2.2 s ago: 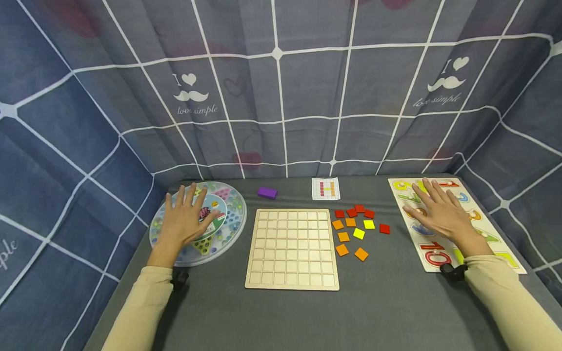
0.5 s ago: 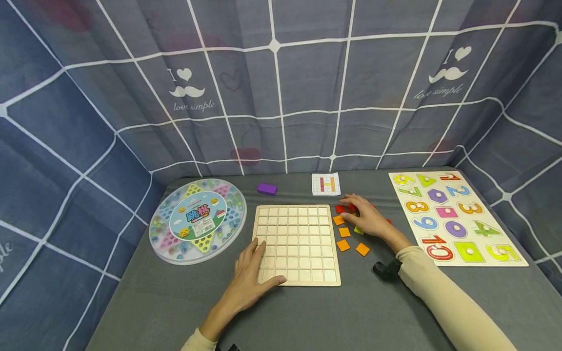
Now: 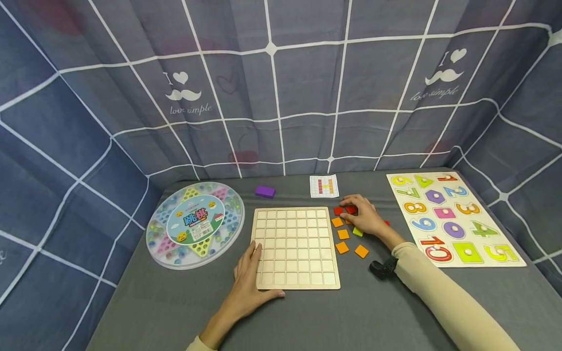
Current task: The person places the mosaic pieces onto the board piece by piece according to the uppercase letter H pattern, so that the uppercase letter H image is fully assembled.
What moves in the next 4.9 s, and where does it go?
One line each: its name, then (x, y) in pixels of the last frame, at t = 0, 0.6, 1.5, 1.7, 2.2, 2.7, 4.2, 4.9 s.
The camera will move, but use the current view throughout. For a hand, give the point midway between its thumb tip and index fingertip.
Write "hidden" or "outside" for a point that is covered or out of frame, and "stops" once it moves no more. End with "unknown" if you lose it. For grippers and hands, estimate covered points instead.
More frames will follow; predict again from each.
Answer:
red square mosaic tile: (338, 211) (338, 211) (338, 211) (338, 211) (338, 211) (338, 211) (336, 207) (302, 212)
right hand: (340, 211) (339, 212) (339, 211) (339, 211) (339, 211) (339, 212) (336, 210) (300, 214)

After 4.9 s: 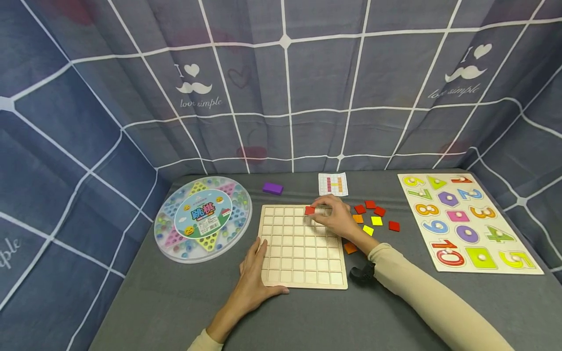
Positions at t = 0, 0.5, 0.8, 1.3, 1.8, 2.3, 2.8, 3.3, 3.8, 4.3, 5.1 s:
red square mosaic tile: (310, 211) (293, 213) (291, 218) stops
right hand: (309, 213) (292, 218) (291, 221) (287, 223) (287, 222) (288, 222) (288, 222) (288, 223) (299, 217) (337, 208) (358, 209)

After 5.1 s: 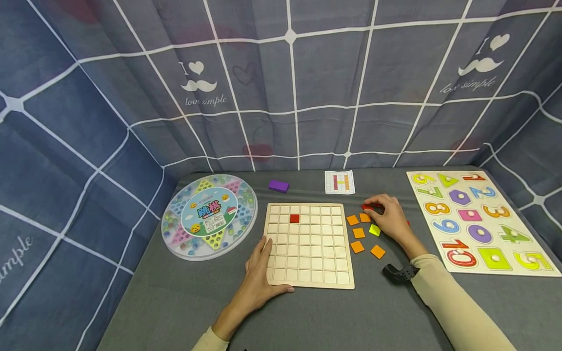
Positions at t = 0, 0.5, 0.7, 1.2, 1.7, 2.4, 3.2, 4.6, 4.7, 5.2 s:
red square mosaic tile: (366, 207) (364, 206) (364, 205) (364, 206) (364, 205) (364, 206) (363, 206) (294, 227) stops
right hand: (365, 207) (364, 207) (363, 206) (366, 206) (365, 206) (365, 205) (364, 206) (292, 227) stops

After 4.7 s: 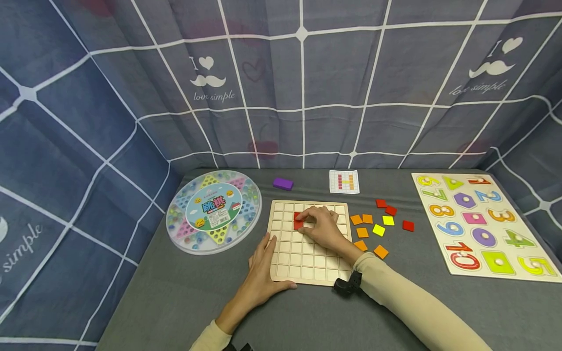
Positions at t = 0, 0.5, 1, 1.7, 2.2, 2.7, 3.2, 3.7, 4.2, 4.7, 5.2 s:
right hand: (295, 226) (294, 226) (294, 229) (295, 228) (294, 228) (297, 227) (319, 221) (369, 204) (379, 201) stops

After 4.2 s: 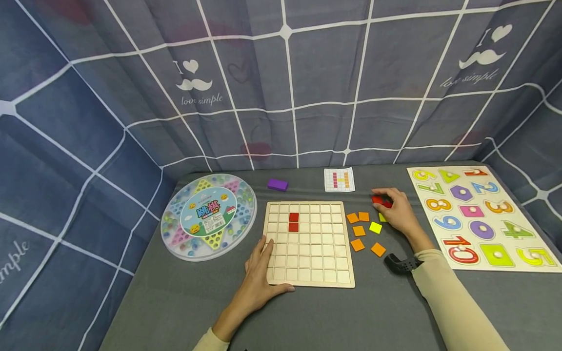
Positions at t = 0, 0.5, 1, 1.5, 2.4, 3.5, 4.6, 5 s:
red square mosaic tile: (377, 200) (377, 199) (377, 200) (377, 201) (376, 200) (295, 230) (293, 236) (293, 236)
right hand: (374, 198) (374, 198) (375, 199) (374, 199) (372, 199) (289, 233) (286, 239) (286, 238)

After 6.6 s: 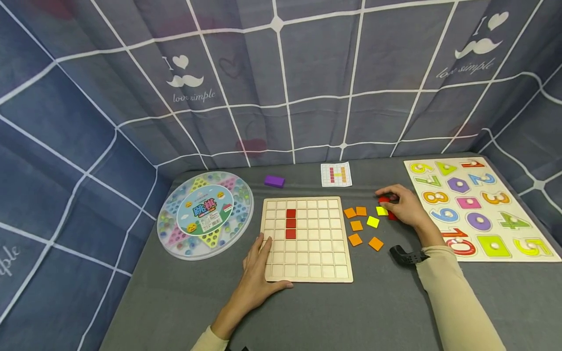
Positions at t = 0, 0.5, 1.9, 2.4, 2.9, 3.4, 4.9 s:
red square mosaic tile: (384, 200) (379, 202) (376, 200) (375, 197) (370, 198) (340, 202) (288, 244)
right hand: (380, 199) (375, 202) (376, 198) (376, 196) (372, 196) (338, 202) (286, 247)

